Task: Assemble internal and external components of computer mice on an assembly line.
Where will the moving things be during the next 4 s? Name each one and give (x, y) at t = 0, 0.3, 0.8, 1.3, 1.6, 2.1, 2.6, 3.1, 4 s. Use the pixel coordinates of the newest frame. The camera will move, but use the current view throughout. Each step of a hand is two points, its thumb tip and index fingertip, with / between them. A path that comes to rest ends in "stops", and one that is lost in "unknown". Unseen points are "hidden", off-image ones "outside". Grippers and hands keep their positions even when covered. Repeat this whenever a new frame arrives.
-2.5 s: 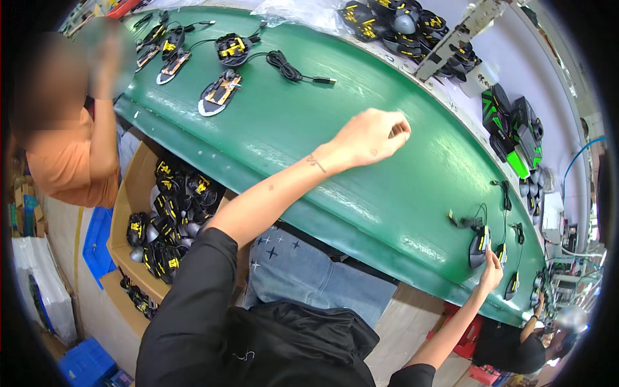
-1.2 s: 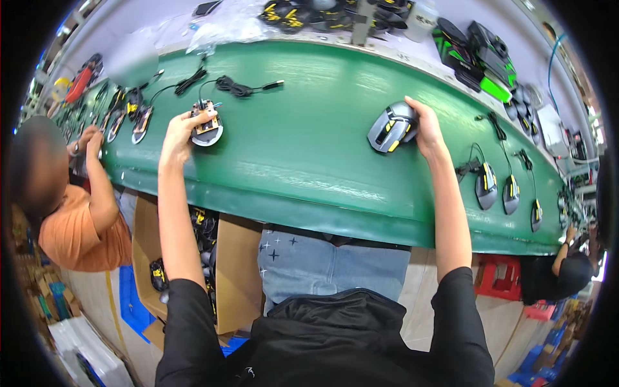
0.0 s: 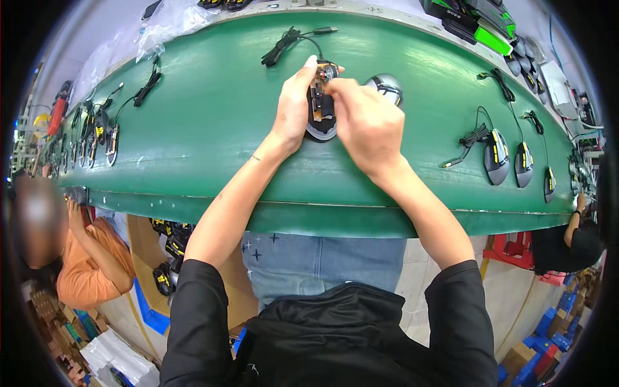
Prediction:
wired mouse base with circuit board: (322, 102) (297, 90) (304, 89) (313, 97) (303, 89) (300, 82) (316, 92) (308, 102) (400, 114)
gray and yellow mouse top shell: (384, 92) (384, 92) (366, 96) (326, 84) (317, 79) (310, 77) (318, 88) (311, 96) (399, 110)
left hand: (314, 58)/(342, 70) (309, 70)/(310, 66) (304, 72)/(308, 71) (288, 60)/(321, 56) (285, 68)/(301, 62) (274, 65)/(290, 62) (295, 80)/(297, 67) (286, 66)/(299, 66) (353, 91)/(361, 94)
right hand: (336, 97)/(336, 87) (327, 126)/(304, 94) (367, 113)/(363, 81) (316, 96)/(337, 52) (296, 112)/(311, 63) (291, 110)/(334, 48) (316, 113)/(332, 70) (319, 107)/(328, 83) (420, 111)/(411, 109)

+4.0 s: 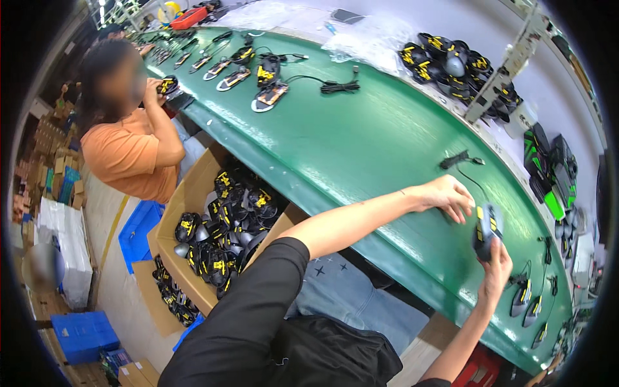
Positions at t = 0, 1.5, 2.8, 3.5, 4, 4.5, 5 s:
wired mouse base with circuit board: (486, 234) (513, 278) stops
gray and yellow mouse top shell: (487, 231) (513, 277) stops
wired mouse base with circuit board: (270, 96) (311, 134) (389, 208) (415, 215) (410, 212) (402, 209) (400, 200)
left hand: (474, 203)/(472, 207) (326, 144)/(301, 124) (384, 205)/(384, 188) (404, 179)/(409, 181) (408, 182)/(410, 183) (400, 183)/(399, 180) (388, 177)/(390, 168)
right hand: (497, 239)/(490, 234) (428, 166)/(438, 145) (474, 186)/(482, 183) (422, 206)/(433, 201) (417, 210)/(418, 210) (400, 228)/(400, 203) (465, 187)/(467, 178)

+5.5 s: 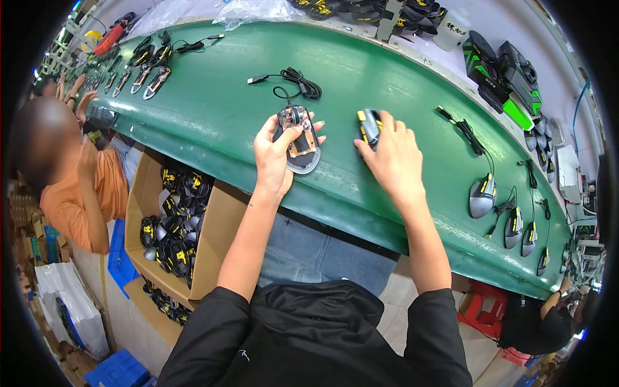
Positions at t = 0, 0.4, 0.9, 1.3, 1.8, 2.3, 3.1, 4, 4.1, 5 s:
wired mouse base with circuit board: (299, 139) (306, 147) (301, 138) (308, 142) (316, 151) (339, 136) (474, 195) (475, 188) (476, 191) (485, 201)
gray and yellow mouse top shell: (372, 131) (315, 136) (302, 131) (310, 138) (315, 148) (335, 131) (473, 193) (476, 187) (477, 189) (485, 200)
wired mouse base with circuit board: (157, 82) (157, 82) (157, 82) (157, 82) (157, 82) (157, 82) (157, 82) (157, 82) (157, 82) (180, 87)
left hand: (300, 124)/(300, 112) (292, 118)/(310, 106) (281, 114)/(299, 105) (296, 130)/(295, 115) (302, 150)/(300, 130) (311, 115)/(321, 104) (344, 143)/(351, 143) (235, 140)/(242, 131) (216, 124)/(218, 115) (195, 86)/(170, 85)
right hand: (361, 139)/(386, 116) (310, 151)/(324, 109) (304, 156)/(339, 100) (313, 162)/(328, 116) (320, 168)/(329, 134) (349, 141)/(357, 118) (486, 185)/(489, 197) (468, 192)/(491, 196) (470, 193)/(493, 192) (201, 82)/(199, 76)

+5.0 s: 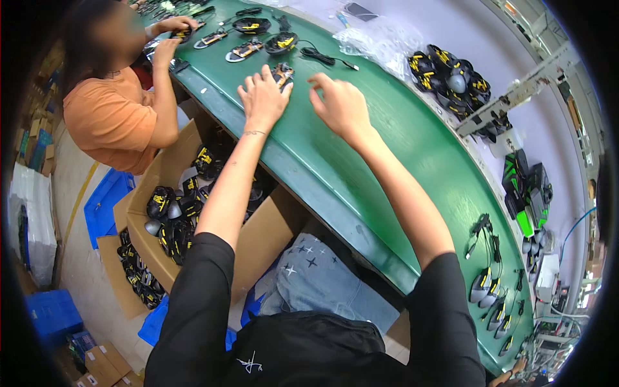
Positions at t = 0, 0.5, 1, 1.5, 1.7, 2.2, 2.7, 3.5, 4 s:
wired mouse base with circuit board: (278, 77) (282, 79) (294, 84) (397, 178) (408, 195) (416, 218) (416, 221) (409, 243) (405, 241)
gray and yellow mouse top shell: (281, 43) (291, 41) (441, 184) (441, 201) (441, 199) (446, 206) stops
left hand: (290, 85)/(265, 68) (296, 90)/(270, 69) (299, 86)/(298, 83) (386, 159)/(384, 163) (399, 183)/(391, 171) (409, 218)/(413, 191) (412, 222)/(418, 192) (418, 232)/(414, 233) (415, 234)/(413, 226)
right hand: (314, 92)/(314, 83) (299, 45)/(303, 42) (448, 200)/(446, 195) (443, 211)/(466, 204) (433, 208)/(457, 193) (424, 212)/(425, 206) (421, 215)/(429, 217) (424, 218)/(414, 212) (416, 216)/(419, 214)

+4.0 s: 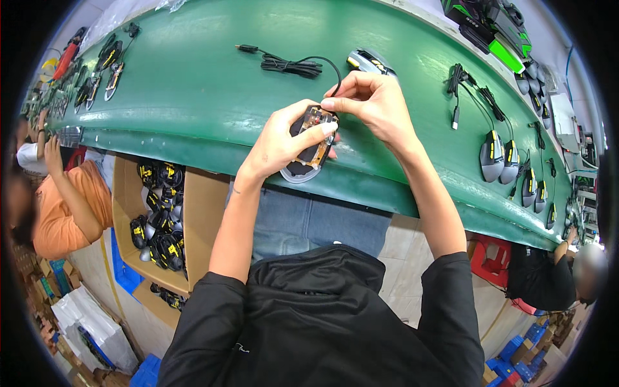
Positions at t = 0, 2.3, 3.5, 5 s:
wired mouse base with circuit board: (309, 144) (272, 122) (271, 115) (290, 136)
gray and yellow mouse top shell: (372, 67) (372, 67) (351, 80) (383, 84)
left hand: (332, 126)/(333, 117) (252, 97)/(263, 77) (269, 99)/(271, 83) (300, 118)/(299, 100)
right hand: (326, 103)/(332, 99) (277, 124)/(289, 120) (346, 92)/(349, 62) (359, 82)/(363, 84)

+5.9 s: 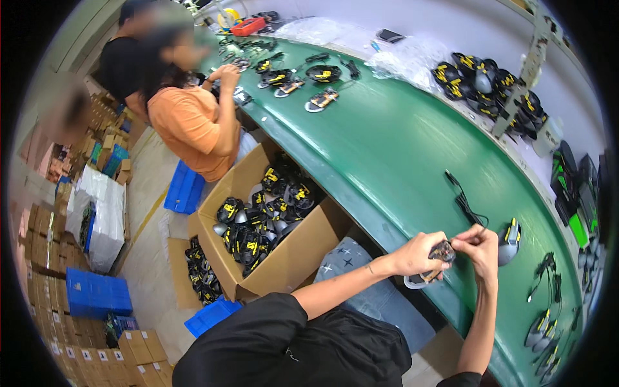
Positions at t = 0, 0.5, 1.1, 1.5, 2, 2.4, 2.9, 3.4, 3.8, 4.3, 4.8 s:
wired mouse base with circuit board: (431, 263) (428, 253) (422, 256) (424, 250) (421, 255) (423, 252) (425, 247) (428, 242) (431, 241) (426, 235) (425, 237)
gray and yellow mouse top shell: (509, 242) (509, 242) (509, 242) (509, 242) (509, 242) (509, 242) (509, 242) (513, 243) (514, 252) (453, 238) (434, 225)
left hand: (447, 264)/(446, 254) (443, 254)/(443, 242) (441, 254)/(438, 245) (438, 250)/(439, 237) (437, 253)/(438, 242) (438, 252)/(438, 239) (440, 245)/(440, 232) (440, 235)/(442, 223) (442, 234)/(445, 223) (430, 215)/(442, 213) (426, 210)/(437, 211)
right hand: (455, 241)/(460, 237) (452, 232)/(455, 224) (447, 235)/(447, 229) (448, 228)/(446, 224) (448, 232)/(448, 229) (449, 229)/(447, 224) (452, 225)/(450, 215) (508, 236)/(523, 226) (515, 249)/(524, 235) (442, 250)/(465, 227) (416, 244)/(451, 222)

